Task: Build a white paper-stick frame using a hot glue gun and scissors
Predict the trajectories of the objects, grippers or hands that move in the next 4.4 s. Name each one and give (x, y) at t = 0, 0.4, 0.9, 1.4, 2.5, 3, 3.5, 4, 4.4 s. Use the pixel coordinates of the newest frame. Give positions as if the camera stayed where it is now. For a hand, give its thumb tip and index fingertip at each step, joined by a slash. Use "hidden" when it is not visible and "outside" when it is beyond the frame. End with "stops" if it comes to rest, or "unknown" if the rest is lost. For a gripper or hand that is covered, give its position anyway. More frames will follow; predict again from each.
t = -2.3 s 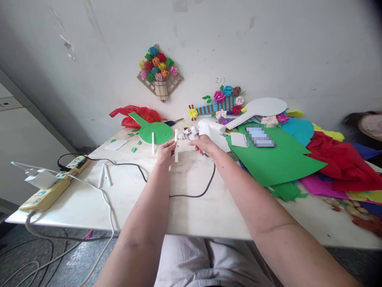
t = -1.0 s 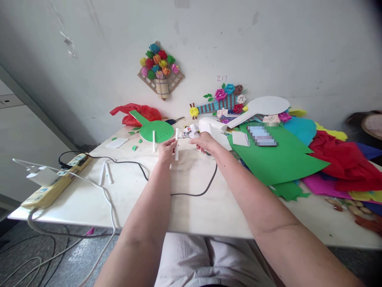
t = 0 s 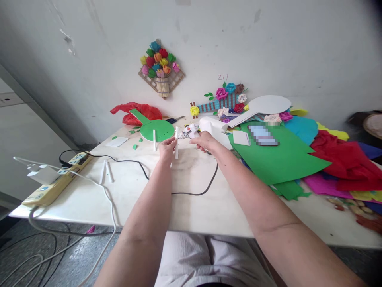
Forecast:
left hand: (179, 139)/(176, 138) (178, 139)/(177, 138) (181, 139)/(178, 138) (177, 139)/(175, 139) (174, 138)/(173, 138) (175, 138)/(174, 139) (173, 138)/(172, 138) (172, 139)/(171, 137) (170, 139)/(170, 138)

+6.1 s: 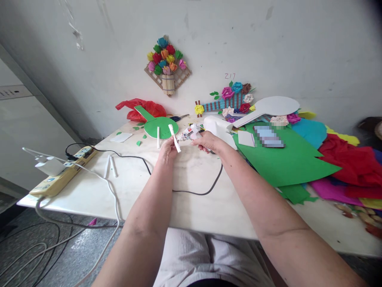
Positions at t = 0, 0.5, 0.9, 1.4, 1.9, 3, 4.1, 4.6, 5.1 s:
white corded hot glue gun: (192, 133) (192, 134) (191, 136) (189, 137) (192, 136) (191, 135) (189, 137) (186, 141) (192, 135)

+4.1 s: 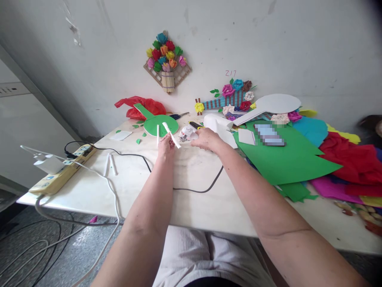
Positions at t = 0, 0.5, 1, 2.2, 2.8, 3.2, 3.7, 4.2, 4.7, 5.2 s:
white corded hot glue gun: (189, 135) (186, 139) (192, 133) (197, 131) (200, 130) (201, 129) (200, 129) (201, 125) (196, 128) (196, 129)
left hand: (171, 132)/(170, 133) (171, 132)/(170, 134) (168, 132)/(168, 133) (172, 131)/(170, 133) (174, 131)/(173, 132) (185, 138)/(185, 138) (186, 139)/(186, 139) (183, 137)/(183, 137) (182, 135)/(180, 137) (181, 134)/(180, 136)
right hand: (192, 144)/(194, 141) (189, 147)/(191, 143) (196, 143)/(196, 138) (187, 140)/(191, 138) (188, 139)/(194, 136) (190, 140)/(194, 136) (191, 140)/(195, 136) (196, 132)/(197, 133) (192, 136)/(195, 137) (191, 137)/(195, 139)

